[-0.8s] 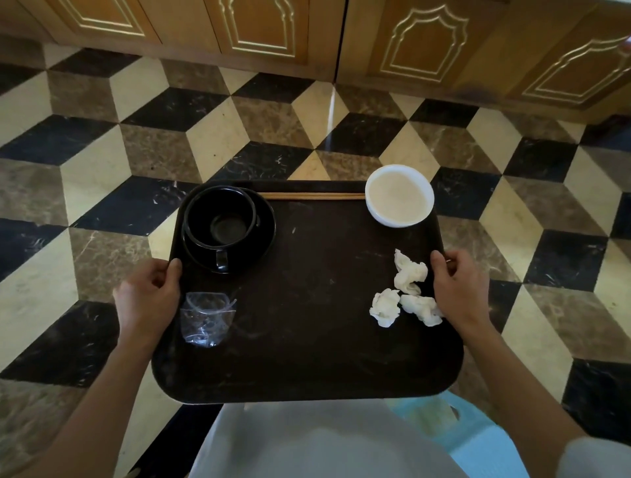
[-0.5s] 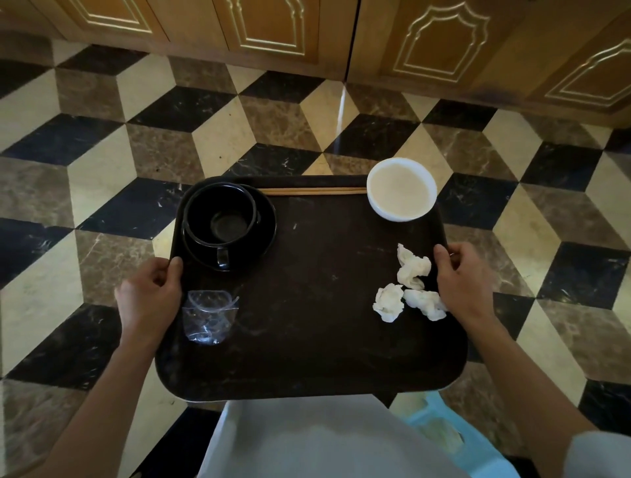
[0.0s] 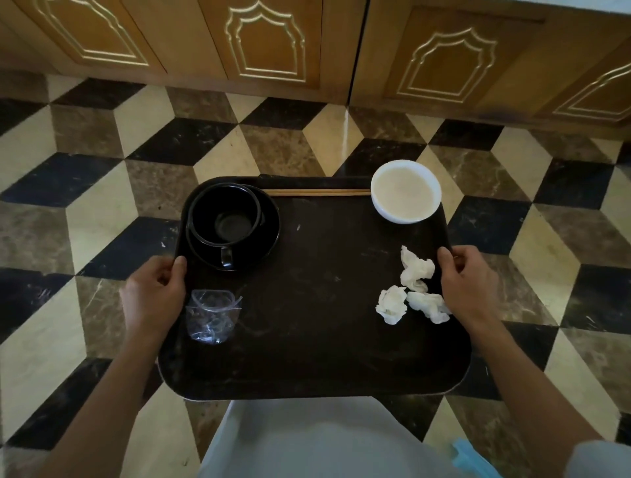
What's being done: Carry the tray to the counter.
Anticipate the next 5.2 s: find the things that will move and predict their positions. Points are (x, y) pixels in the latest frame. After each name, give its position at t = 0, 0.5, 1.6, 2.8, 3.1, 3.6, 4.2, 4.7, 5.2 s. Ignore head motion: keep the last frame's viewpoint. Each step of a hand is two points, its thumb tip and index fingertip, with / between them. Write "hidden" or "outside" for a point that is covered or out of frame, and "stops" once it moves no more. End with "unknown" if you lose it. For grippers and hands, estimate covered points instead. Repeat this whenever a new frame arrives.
dark serving tray with dishes: (315, 284) (292, 194) (340, 71) outside outside outside outside outside outside
left hand: (181, 258)/(181, 267) (172, 158)/(172, 171) (244, 46)/(244, 59) outside outside outside outside outside outside
right hand: (443, 249)/(446, 252) (409, 172)/(412, 179) (430, 48)/(432, 57) outside outside outside outside outside outside

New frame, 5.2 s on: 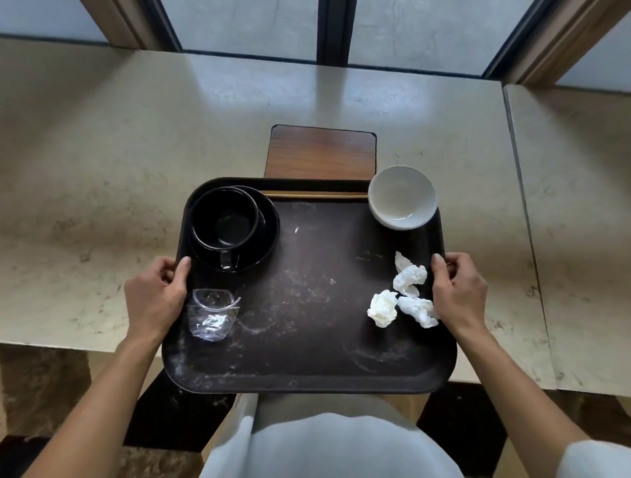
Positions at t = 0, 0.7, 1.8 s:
dark serving tray with dishes: (311, 282) (303, 249) (306, 251)
left hand: (186, 261)/(184, 270) (203, 222)/(200, 232) (210, 224)/(205, 236)
right hand: (438, 257)/(439, 262) (405, 238)/(408, 244) (403, 239)/(406, 246)

